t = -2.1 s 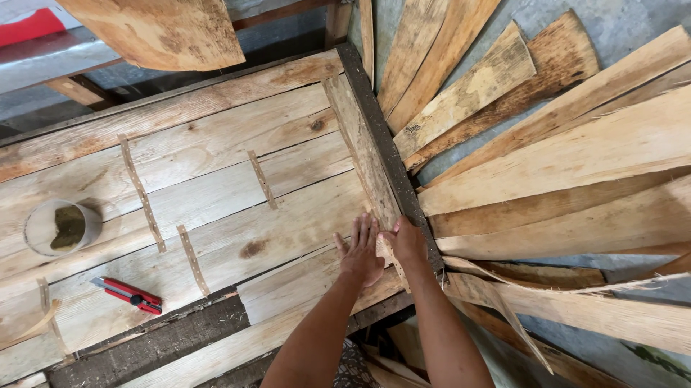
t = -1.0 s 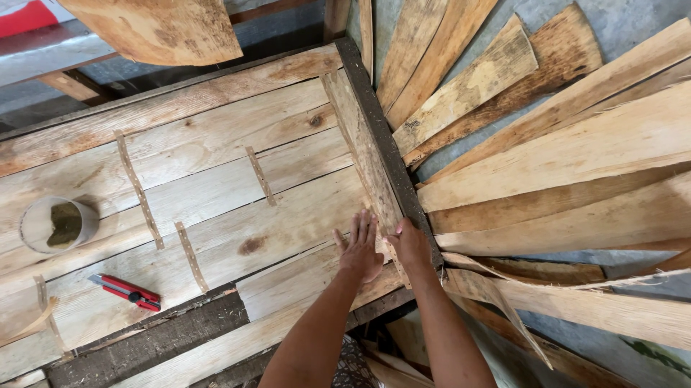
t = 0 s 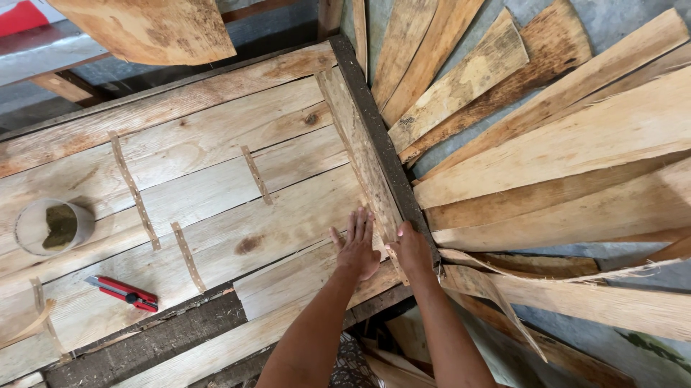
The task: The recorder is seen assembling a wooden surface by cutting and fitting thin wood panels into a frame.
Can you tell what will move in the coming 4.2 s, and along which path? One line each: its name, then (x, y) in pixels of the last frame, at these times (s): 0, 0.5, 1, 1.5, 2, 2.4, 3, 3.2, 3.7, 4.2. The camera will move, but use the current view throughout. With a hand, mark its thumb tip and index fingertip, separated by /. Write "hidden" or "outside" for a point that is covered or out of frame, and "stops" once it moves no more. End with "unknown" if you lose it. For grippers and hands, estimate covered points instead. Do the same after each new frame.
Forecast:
left hand: (376, 254)/(370, 212) (377, 254)/(370, 213) (375, 255)/(369, 214) (365, 254)/(368, 213) (364, 252)/(369, 231) (363, 262)/(376, 227) stops
right hand: (386, 245)/(401, 233) (390, 252)/(401, 239) (393, 265)/(401, 246) (382, 286)/(394, 251) (381, 283)/(394, 249) (382, 282)/(394, 248) (375, 220)/(386, 215) (369, 216)/(384, 212) (369, 210)/(385, 208) (389, 247)/(399, 244)

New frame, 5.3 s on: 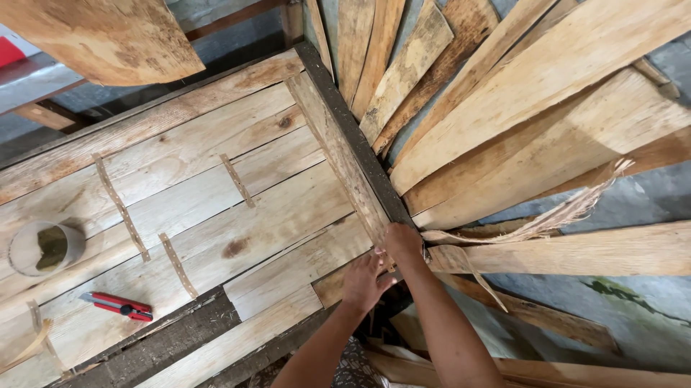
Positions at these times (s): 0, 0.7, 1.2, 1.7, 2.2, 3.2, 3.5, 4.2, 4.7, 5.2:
short strip of brown paper tape: (387, 265) (384, 267) (382, 265) (379, 281) (334, 293) (277, 300) (257, 311) (246, 317) (248, 319) (254, 318)
left hand: (393, 280)/(381, 254) (384, 277)/(385, 273) (380, 274)/(381, 272) (378, 290)/(377, 287) (338, 297)/(333, 297) (269, 306)/(268, 306) (250, 315)/(248, 312) (238, 320)/(238, 321) (241, 324)/(240, 324) (245, 322)/(245, 320)
right hand: (379, 248)/(390, 237) (378, 254)/(395, 240) (377, 255)/(399, 238) (382, 259)/(396, 243) (377, 252)/(391, 245) (336, 268)/(340, 266) (309, 284)/(312, 279) (323, 281)/(322, 275) (321, 302)/(320, 286) (318, 293)/(324, 286)

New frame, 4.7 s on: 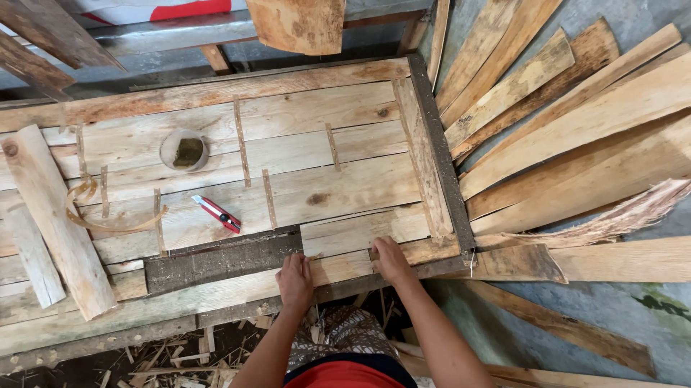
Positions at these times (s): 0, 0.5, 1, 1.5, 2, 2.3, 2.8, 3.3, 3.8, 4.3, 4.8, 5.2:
short strip of brown paper tape: (312, 258) (315, 259) (318, 258) (318, 262) (288, 248) (262, 241) (230, 230) (217, 225) (189, 187) (190, 152) (192, 148) (194, 157)
left hand: (307, 258)/(305, 259) (310, 259)/(308, 258) (310, 263)/(309, 261) (310, 267)/(310, 263) (283, 258)/(283, 258) (256, 249)/(260, 251) (220, 235)/(226, 248) (213, 233)/(217, 234) (187, 191)/(187, 192) (180, 159)/(182, 163) (186, 158)/(186, 161) (189, 160)/(190, 159)
right hand: (373, 265)/(376, 250) (373, 256)/(380, 252) (361, 257)/(364, 256) (325, 254)/(326, 257) (291, 242)/(296, 244) (264, 235)/(270, 237) (234, 227)/(240, 227) (219, 221)/(223, 221) (192, 181)/(203, 170) (195, 158)/(211, 147) stops

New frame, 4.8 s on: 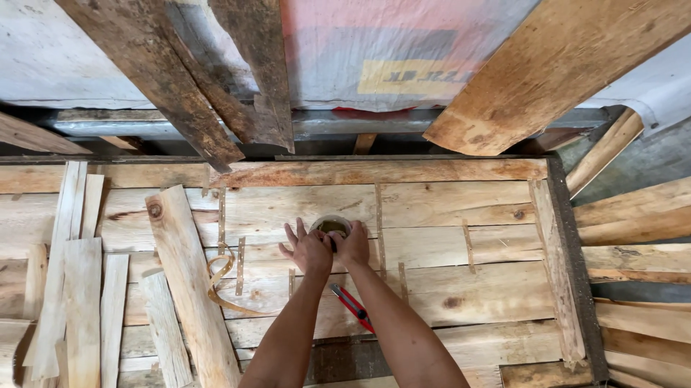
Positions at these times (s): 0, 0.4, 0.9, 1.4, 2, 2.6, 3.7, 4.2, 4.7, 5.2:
short strip of brown paper tape: (331, 227) (330, 235) (332, 233) (328, 232) (360, 264) (448, 302) (517, 311) (511, 311) (518, 317) (497, 320)
left hand: (326, 238)/(323, 239) (326, 239)/(324, 237) (326, 242)/(322, 241) (317, 246)/(315, 244) (354, 276)/(356, 278) (442, 327)/(435, 322) (486, 341)/(494, 317) (486, 342)/(498, 320) stops
right hand: (331, 233)/(349, 225) (331, 234)/(347, 227) (335, 230)/(345, 227) (339, 226)/(346, 225) (367, 267)/(364, 265) (456, 301)/(452, 304) (520, 310)/(516, 312) (514, 308)/(509, 310) (520, 311)/(514, 317) (498, 319)/(498, 324)

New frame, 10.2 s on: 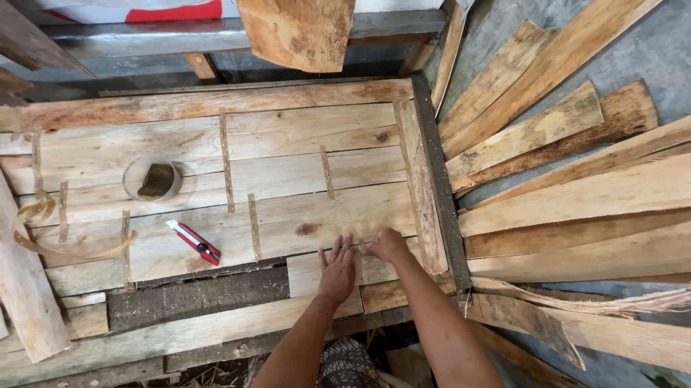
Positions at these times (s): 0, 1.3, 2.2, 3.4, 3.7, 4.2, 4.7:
left hand: (350, 267)/(356, 250) (369, 258)/(366, 262) (394, 278)/(390, 277) (337, 270)/(333, 259) (337, 271)/(334, 263) (334, 268)/(329, 249) (321, 278)/(317, 278)
right hand: (362, 253)/(377, 251) (361, 251)/(377, 249) (358, 256)/(376, 249) (365, 260)/(369, 246) (350, 270)/(363, 242) (364, 267)/(363, 240) (365, 257)/(364, 243)

